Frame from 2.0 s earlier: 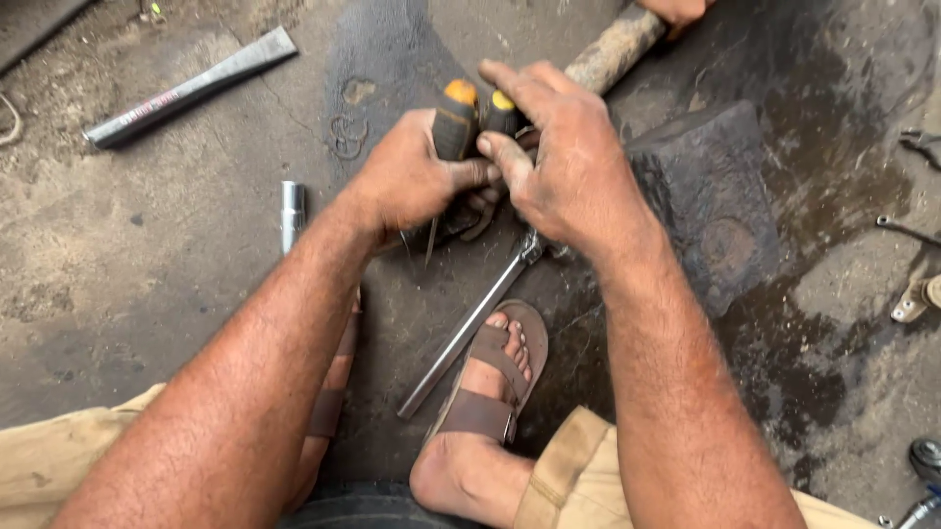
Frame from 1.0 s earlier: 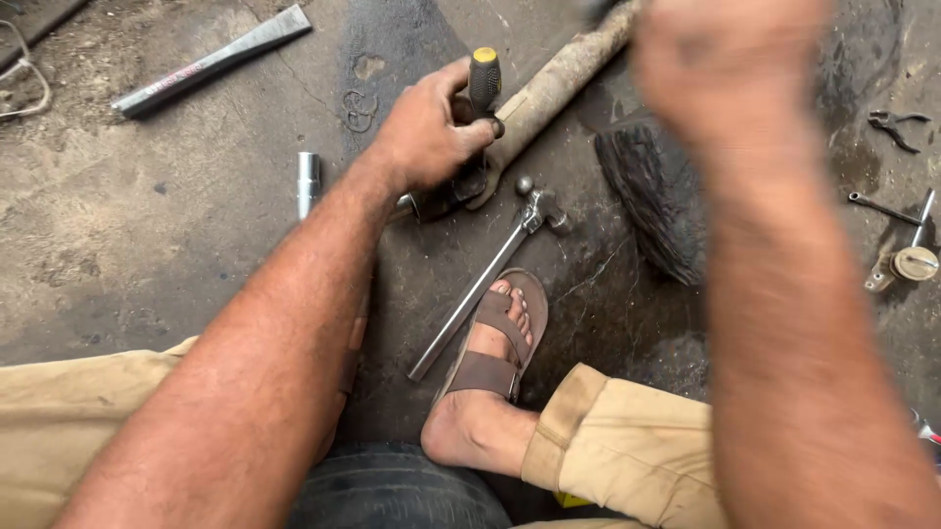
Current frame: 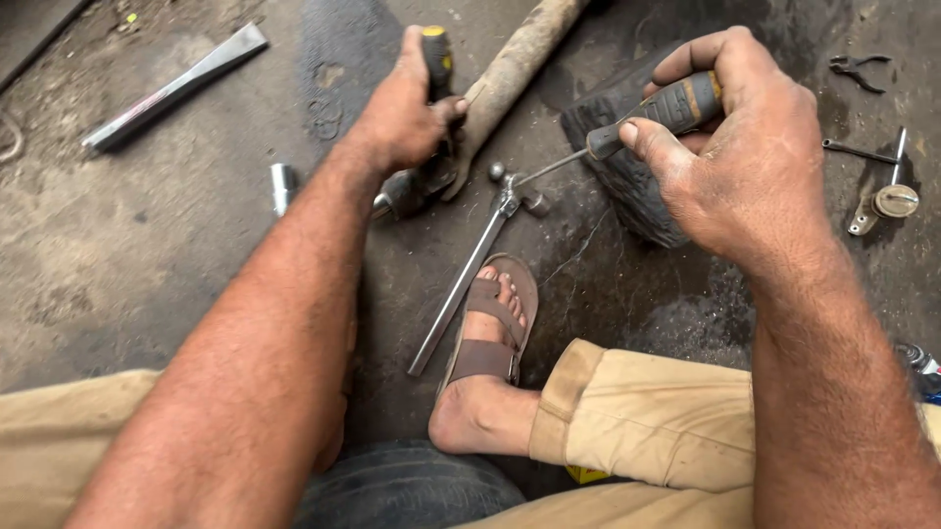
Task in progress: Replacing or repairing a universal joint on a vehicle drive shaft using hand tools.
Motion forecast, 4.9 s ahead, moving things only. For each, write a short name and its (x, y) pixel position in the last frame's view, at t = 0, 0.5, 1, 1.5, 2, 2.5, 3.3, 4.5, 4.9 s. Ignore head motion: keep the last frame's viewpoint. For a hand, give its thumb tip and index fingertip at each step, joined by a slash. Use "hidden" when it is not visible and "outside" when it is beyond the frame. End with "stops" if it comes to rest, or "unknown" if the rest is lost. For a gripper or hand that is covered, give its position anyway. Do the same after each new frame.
grey and orange screwdriver: (625, 132) (616, 122) (502, 159) (469, 148) (474, 155) (478, 167) (455, 163) (449, 230) (448, 217)
black and yellow screwdriver: (438, 76) (431, 90) (439, 86) (457, 78) (448, 64) (441, 76) (445, 77) (411, 85) (420, 79)
left hand: (466, 100)/(424, 18) (459, 117)/(422, 50) (466, 113)/(418, 33) (470, 108)/(437, 30) (466, 100)/(428, 19) (461, 107)/(427, 22) (464, 108)/(438, 32) (439, 119)/(390, 35) (440, 111)/(399, 32)
right hand: (631, 126)/(667, 75) (608, 128)/(638, 84) (496, 165)/(510, 128) (468, 152)/(469, 115) (476, 174)/(485, 155) (486, 189)/(479, 154) (458, 179)/(470, 162) (434, 237)/(444, 214) (440, 226)/(452, 208)

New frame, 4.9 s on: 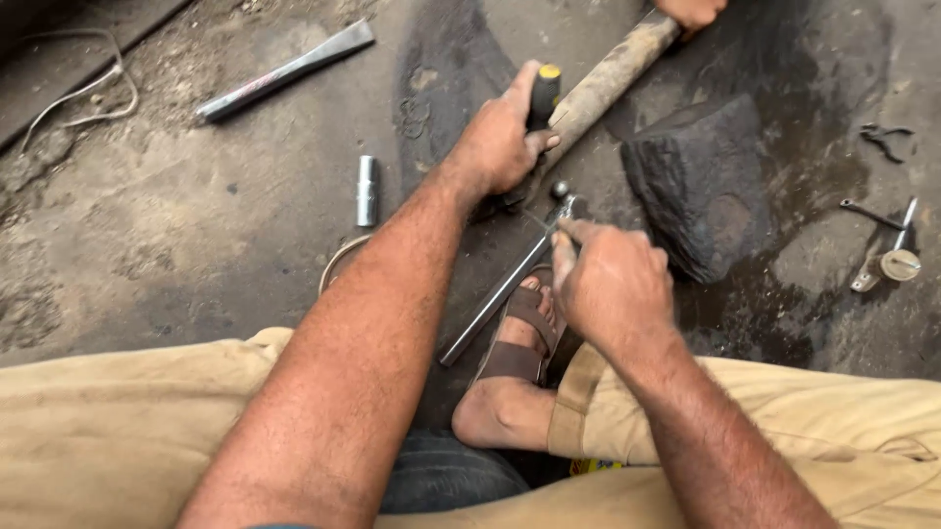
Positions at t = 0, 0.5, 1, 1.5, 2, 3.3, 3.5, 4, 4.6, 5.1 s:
grey and orange screwdriver: (559, 235) (593, 229) (565, 277) (594, 268) (604, 253) (592, 228) (595, 225) (592, 214) (592, 176) (622, 166)
black and yellow screwdriver: (541, 107) (556, 107) (540, 73) (486, 86) (464, 117) hidden hidden hidden hidden hidden
left hand: (552, 138)/(532, 64) (554, 140)/(527, 65) (552, 110)/(531, 17) (516, 109)/(479, 48) (489, 155)/(459, 110) (478, 126)/(458, 126) (494, 131)/(480, 112) (506, 126)/(510, 100) (517, 117)/(519, 102) (516, 114)/(522, 95)
right hand: (554, 243)/(560, 228) (570, 237)/(576, 233) (566, 293)/(571, 260) (595, 286)/(594, 258) (609, 273)/(601, 236) (600, 230)/(599, 217) (607, 229)/(598, 213) (599, 225)/(592, 199) (595, 185)/(582, 169) (632, 172)/(617, 154)

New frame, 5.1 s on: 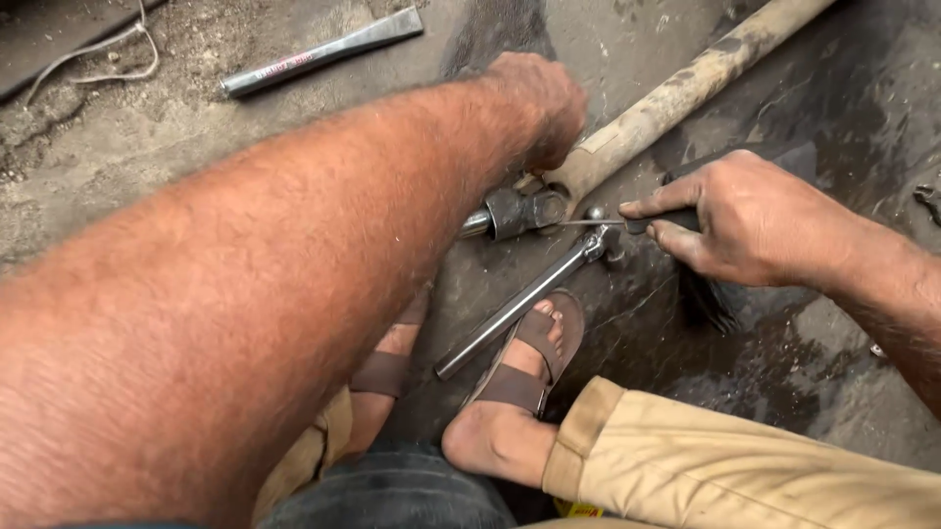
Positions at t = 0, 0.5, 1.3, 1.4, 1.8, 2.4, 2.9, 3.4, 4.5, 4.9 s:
grey and orange screwdriver: (647, 223) (640, 235) (649, 232) (646, 230) (631, 226) (620, 221) (639, 241) (655, 256) (612, 236) (633, 234)
left hand: (536, 152)/(542, 129) (531, 159)/(534, 129) (529, 160)/(528, 131) (530, 161)/(527, 131) (525, 158)/(527, 134) (525, 151)/(525, 128) (543, 171)/(542, 139) (546, 162)/(535, 135) (532, 156)/(533, 135) (534, 156)/(527, 133)
right hand: (659, 234)/(641, 208) (652, 252)/(633, 226) (659, 252)/(635, 223) (654, 244)/(629, 216) (640, 234)/(619, 215) (611, 231)/(590, 216) (579, 239)/(580, 233) (667, 300)/(640, 268) (611, 234)/(616, 227) (635, 245)/(641, 242)

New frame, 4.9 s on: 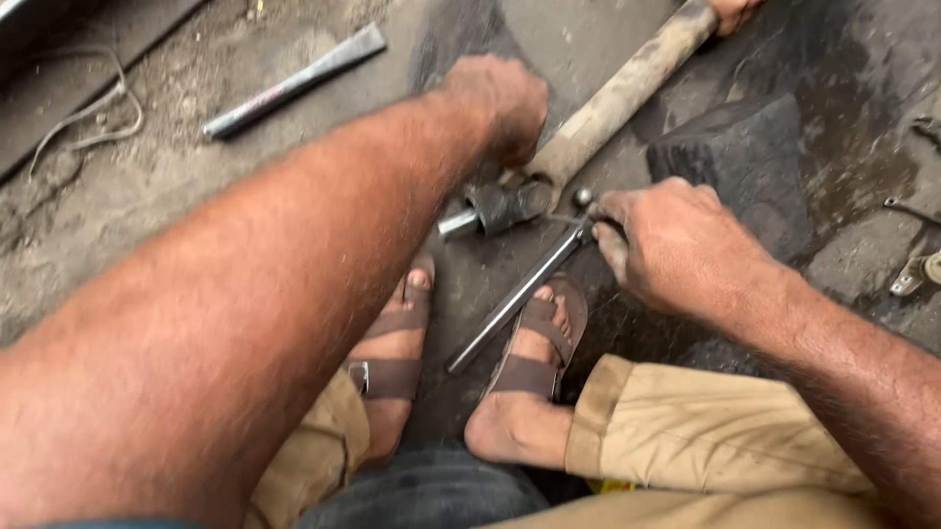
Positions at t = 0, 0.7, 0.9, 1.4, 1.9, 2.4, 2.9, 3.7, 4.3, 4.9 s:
grey and orange screwdriver: (600, 222) (603, 251) (604, 259) (625, 251) (597, 251) (582, 240) (589, 269) (601, 314) (593, 301) (574, 303)
black and yellow screwdriver: hidden hidden hidden hidden (503, 173) (503, 164) (509, 159) (517, 152) (512, 156) (518, 162)
left hand: (508, 155)/(503, 134) (516, 180)/(518, 140) (509, 186)/(501, 140) (493, 186)/(478, 153) (498, 189)/(477, 146) (490, 180)/(478, 150) (504, 174)/(497, 136) (515, 173)/(491, 144) (512, 183)/(488, 149) (511, 183)/(488, 154)
right hand: (600, 233)/(610, 229) (581, 234)/(587, 224) (604, 257)/(602, 240) (628, 269)/(620, 234) (622, 281)/(594, 249) (614, 259)/(619, 256) (562, 261)/(565, 256) (600, 343)/(605, 298) (591, 339)/(597, 292) (580, 351)/(583, 296)

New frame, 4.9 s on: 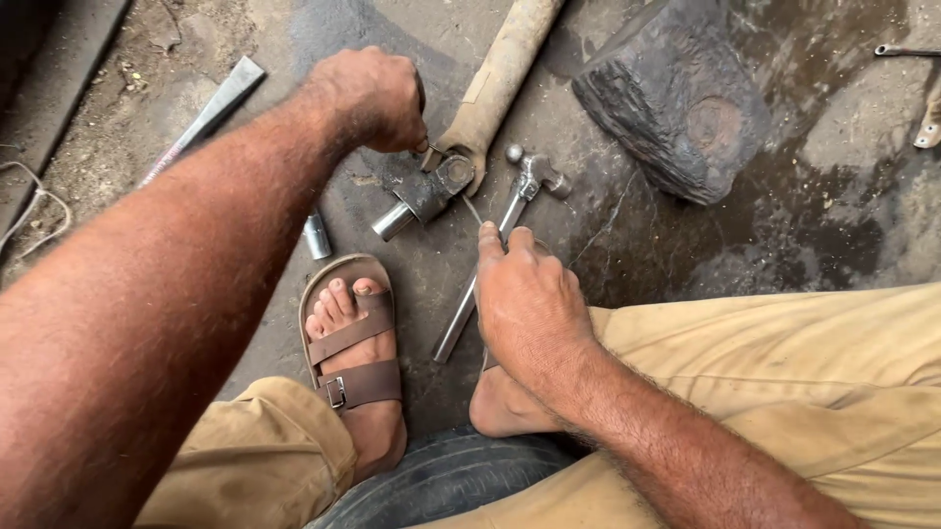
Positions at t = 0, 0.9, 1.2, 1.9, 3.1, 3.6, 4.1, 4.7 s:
grey and orange screwdriver: (487, 235) (498, 214) (508, 210) (485, 202) (522, 229) (619, 128) (645, 112) (590, 136)
black and yellow screwdriver: (421, 115) hidden hidden hidden hidden (405, 113) (416, 116) (429, 138)
left hand: (415, 137)/(393, 117) (421, 138)/(403, 113) (410, 131)/(403, 99) (410, 132)/(399, 104) (420, 117)/(390, 67) (418, 144)/(407, 128) (419, 144)/(408, 126) (420, 134)/(389, 124)
right hand: (502, 281)/(497, 227) (501, 225)/(504, 202) (510, 236)/(503, 201) (493, 224)/(486, 194) (524, 248)/(511, 214) (627, 154)/(625, 118) (653, 119)/(648, 92) (599, 153)/(593, 122)

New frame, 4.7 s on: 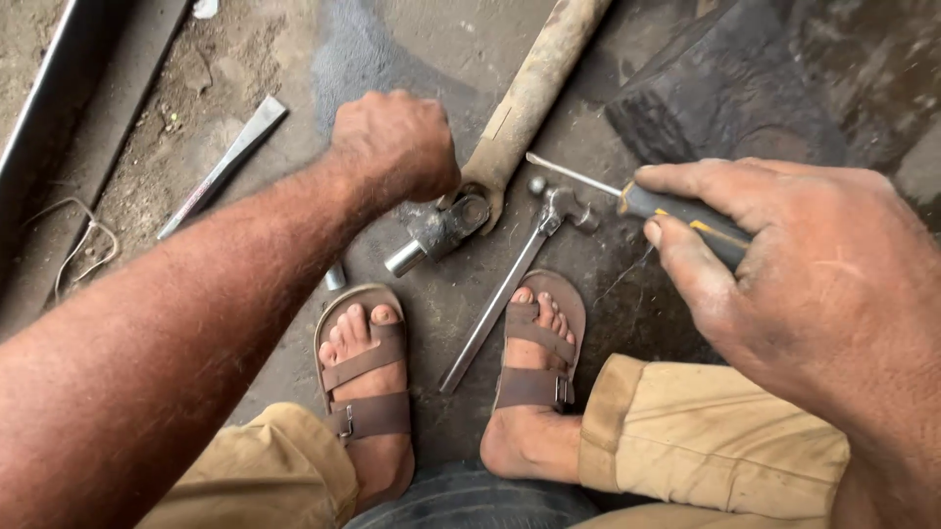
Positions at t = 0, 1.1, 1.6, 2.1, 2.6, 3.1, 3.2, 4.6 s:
grey and orange screwdriver: (650, 206) (728, 130) (672, 120) (636, 114) (570, 44) (570, 68) (573, 70) (576, 80)
black and yellow screwdriver: (448, 179) (474, 202) (379, 295) (438, 269) (472, 277) (443, 272) (410, 261) (394, 252)
drive shaft with universal joint: (534, 88) (534, 88) (534, 88) (534, 88) outside outside outside (531, 12)
left hand: (437, 174)/(403, 161) (479, 217)/(472, 199) (432, 330)/(414, 347) (469, 282)/(439, 259) (514, 275)/(486, 272) (479, 285)/(454, 285) (442, 261)/(415, 254) (420, 234)/(430, 255)
right hand: (662, 233)/(655, 187) (725, 209)/(746, 132) outside (631, 151)/(630, 118) (514, 87)/(566, 61) (535, 83)/(552, 102) (538, 89)/(556, 80) (472, 94)/(533, 88)

